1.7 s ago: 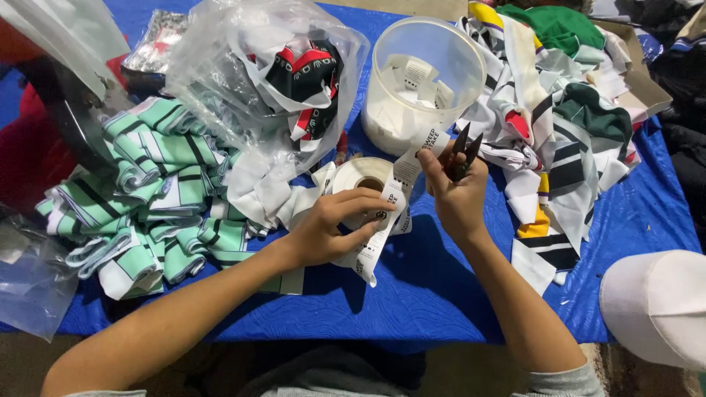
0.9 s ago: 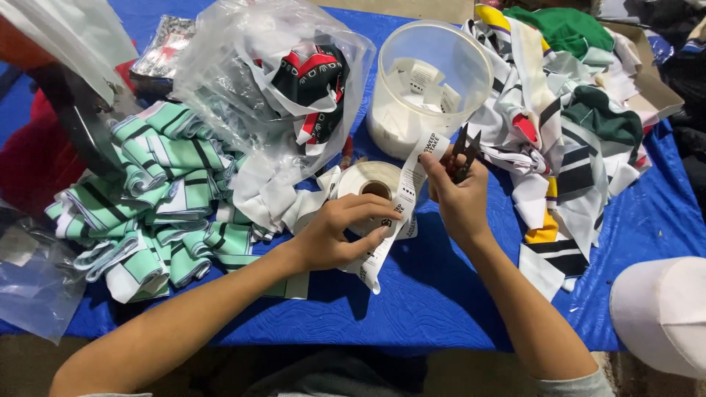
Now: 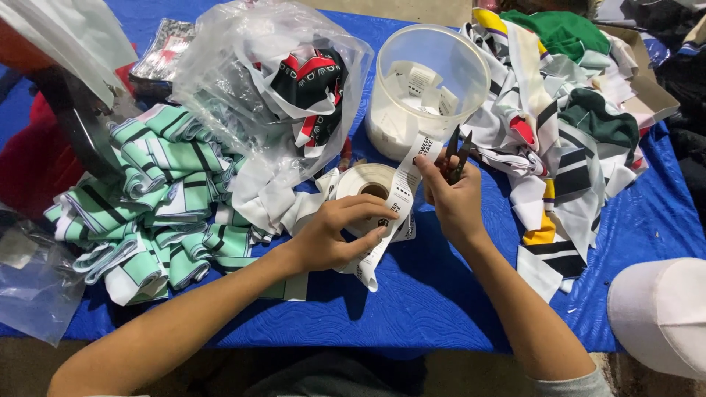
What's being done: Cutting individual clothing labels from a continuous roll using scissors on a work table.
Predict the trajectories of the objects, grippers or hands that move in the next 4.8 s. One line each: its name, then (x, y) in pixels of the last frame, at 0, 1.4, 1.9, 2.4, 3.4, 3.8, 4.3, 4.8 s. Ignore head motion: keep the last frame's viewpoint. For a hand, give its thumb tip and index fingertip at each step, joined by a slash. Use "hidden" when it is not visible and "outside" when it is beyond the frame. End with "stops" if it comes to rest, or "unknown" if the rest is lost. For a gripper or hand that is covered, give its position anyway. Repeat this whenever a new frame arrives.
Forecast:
black thread snips: (456, 159) (420, 188) (420, 204) (446, 187) (458, 188) (451, 186) (414, 205) (426, 194)
white printed label strip from roll: (399, 198) (373, 203) (365, 203) (397, 200) (392, 208) (388, 199) (371, 201) (382, 201)
left hand: (387, 228)/(400, 216) (368, 205)/(373, 174) (364, 192)/(370, 170) (385, 227)/(399, 211) (383, 230)/(400, 202) (379, 227)/(392, 194) (368, 203)/(377, 158) (381, 213)/(386, 166)
right hand: (421, 160)/(420, 170) (384, 189)/(387, 194) (407, 210)/(397, 190) (408, 187)/(422, 211) (420, 186)/(421, 188) (426, 182)/(418, 180) (402, 211)/(394, 196) (398, 203)/(400, 201)

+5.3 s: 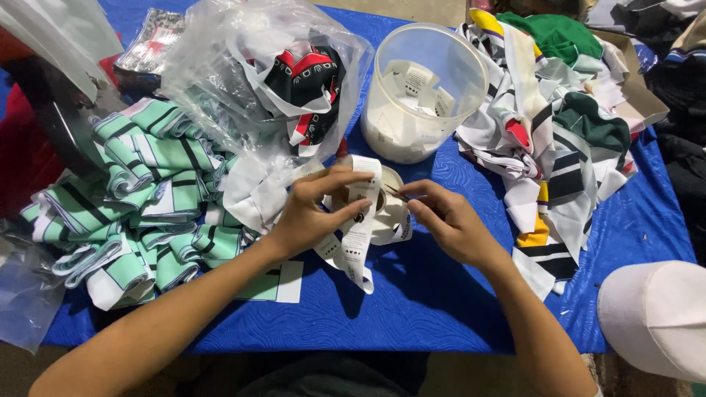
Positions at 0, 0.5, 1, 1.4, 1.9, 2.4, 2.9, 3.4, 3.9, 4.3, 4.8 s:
black thread snips: (410, 198) (404, 208) (401, 211) (401, 211) (401, 211) (400, 210) (400, 211) (415, 197) (425, 215) (418, 214) (438, 208)
white printed label strip from roll: (362, 202) (366, 206) (369, 208) (369, 207) (368, 207) (368, 207) (373, 210) (370, 206) (384, 212) (385, 231) (379, 221)
left hand: (366, 204)/(374, 177) (370, 210)/(380, 184) (368, 213)/(381, 190) (369, 211)/(383, 188) (366, 211)/(381, 187) (369, 211)/(382, 188) (374, 213)/(387, 192) (371, 200)/(379, 169) (358, 200)/(369, 165) (381, 221)/(388, 207) (363, 217)/(383, 193)
right hand: (409, 199)/(394, 185) (401, 213)/(390, 193) (402, 215)/(389, 199) (401, 213)/(388, 198) (404, 215)/(390, 200) (403, 218)/(393, 198) (399, 216)/(387, 196) (420, 201)/(407, 192) (397, 225)/(398, 222) (389, 240)/(386, 226) (414, 220)/(405, 202)

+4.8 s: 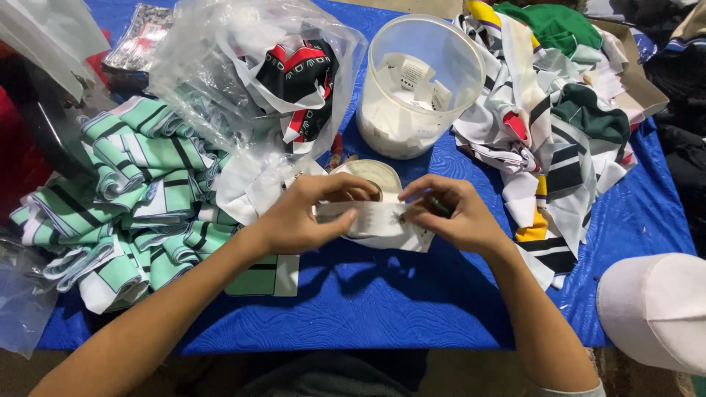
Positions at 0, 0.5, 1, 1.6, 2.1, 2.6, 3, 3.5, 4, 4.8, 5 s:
black thread snips: (435, 204) (421, 207) (426, 196) (416, 195) (396, 216) stops
white printed label strip from roll: (375, 218) (377, 222) (388, 230) (357, 208) (354, 215) stops
left hand: (359, 215)/(378, 190) (369, 221)/(382, 195) (365, 253)/(391, 253) (357, 212)/(375, 173) (356, 224)/(381, 186) (358, 230)/(384, 192) stops
right hand: (411, 216)/(401, 198) (398, 225)/(394, 201) (403, 216)/(400, 187) (415, 197)/(403, 187) (392, 222)/(377, 204) (390, 222)/(374, 205) (387, 221)/(373, 206) (388, 221)/(373, 206) (383, 221)/(370, 207) stops

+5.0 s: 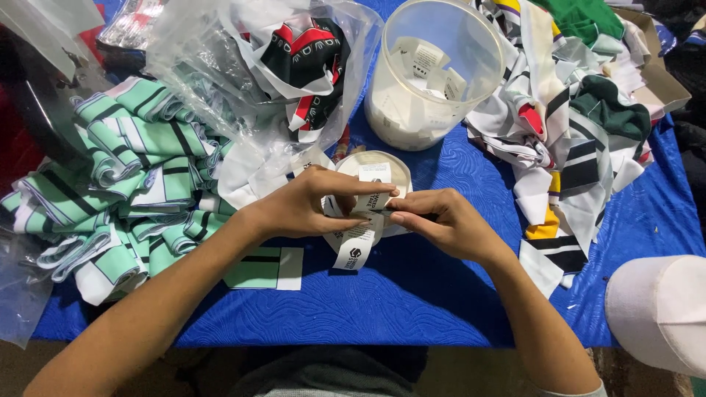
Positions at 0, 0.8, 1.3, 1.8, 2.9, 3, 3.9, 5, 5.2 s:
black thread snips: (399, 211) (398, 211) (396, 210) (397, 208) (442, 182) (445, 183) (429, 200) (409, 195) (402, 198)
white printed label strip from roll: (366, 211) (368, 211) (368, 211) (366, 211) (372, 201) (374, 191) (373, 207) (370, 181) (368, 181)
left hand: (366, 224)/(396, 186) (366, 224)/(397, 186) (365, 225)/(396, 187) (366, 226)/(396, 186) (372, 224)/(388, 148) (372, 205)/(388, 156) (375, 209)/(388, 175) (377, 193)/(381, 146) (372, 194)/(379, 147)
right hand: (390, 216)/(375, 200) (388, 218)/(372, 198) (388, 217)/(371, 206) (390, 214)/(375, 202) (404, 196)/(404, 197) (408, 195)/(408, 197) (402, 207)/(391, 189) (405, 201)/(385, 180) (405, 207)/(392, 192)

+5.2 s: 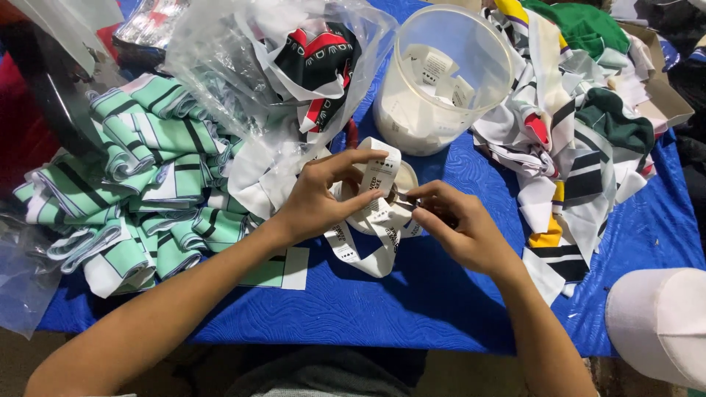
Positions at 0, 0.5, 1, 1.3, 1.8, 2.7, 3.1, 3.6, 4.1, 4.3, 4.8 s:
white printed label strip from roll: (377, 184) (380, 195) (382, 193) (383, 193) (389, 199) stops
left hand: (381, 197)/(390, 151) (378, 206)/(395, 168) (380, 207)/(397, 167) (381, 209)/(398, 167) (386, 217)/(407, 178) (383, 217)/(402, 183) (386, 217)/(404, 182) (382, 219)/(401, 183) (383, 218)/(404, 185) stops
right hand: (413, 211)/(400, 195) (407, 205)/(399, 187) (408, 208)/(401, 191) (409, 205)/(402, 191) (394, 208)/(391, 199) (397, 210)/(391, 208) (403, 211)/(393, 206) stops

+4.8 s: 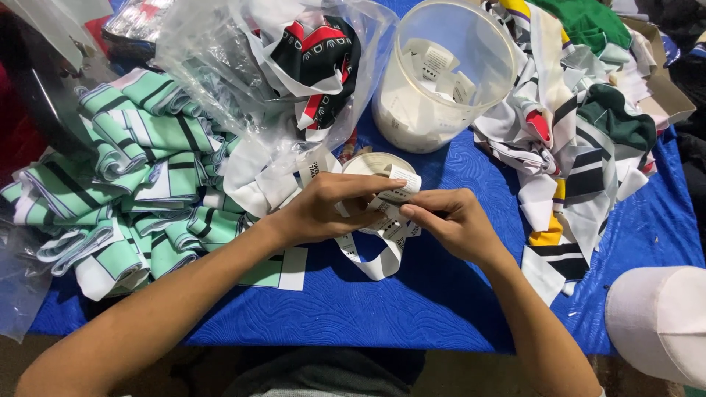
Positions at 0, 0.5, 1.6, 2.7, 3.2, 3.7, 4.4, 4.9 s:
black thread snips: (403, 204) hidden (542, 69) (481, 160) (511, 157) (475, 158) (453, 196) (450, 198)
white printed label strip from roll: (389, 198) (387, 194) (379, 205) (418, 184) (433, 183) (366, 189) (380, 165) (385, 205)
single cut white label: hidden hidden (543, 27) (448, 83) stops
left hand: (385, 217)/(408, 181) (380, 215)/(398, 167) (381, 201)/(386, 168) (398, 228)/(411, 171) (401, 250)/(411, 225) (359, 173)/(367, 151) (363, 197)/(340, 112) (367, 199)/(391, 166)
right hand: (404, 209)/(393, 203) (456, 180)/(429, 181) (519, 47)/(493, 61) (444, 154)/(435, 164) (474, 146)/(462, 156) (453, 154)/(446, 191) (400, 192)/(431, 209) (418, 212)/(440, 214)

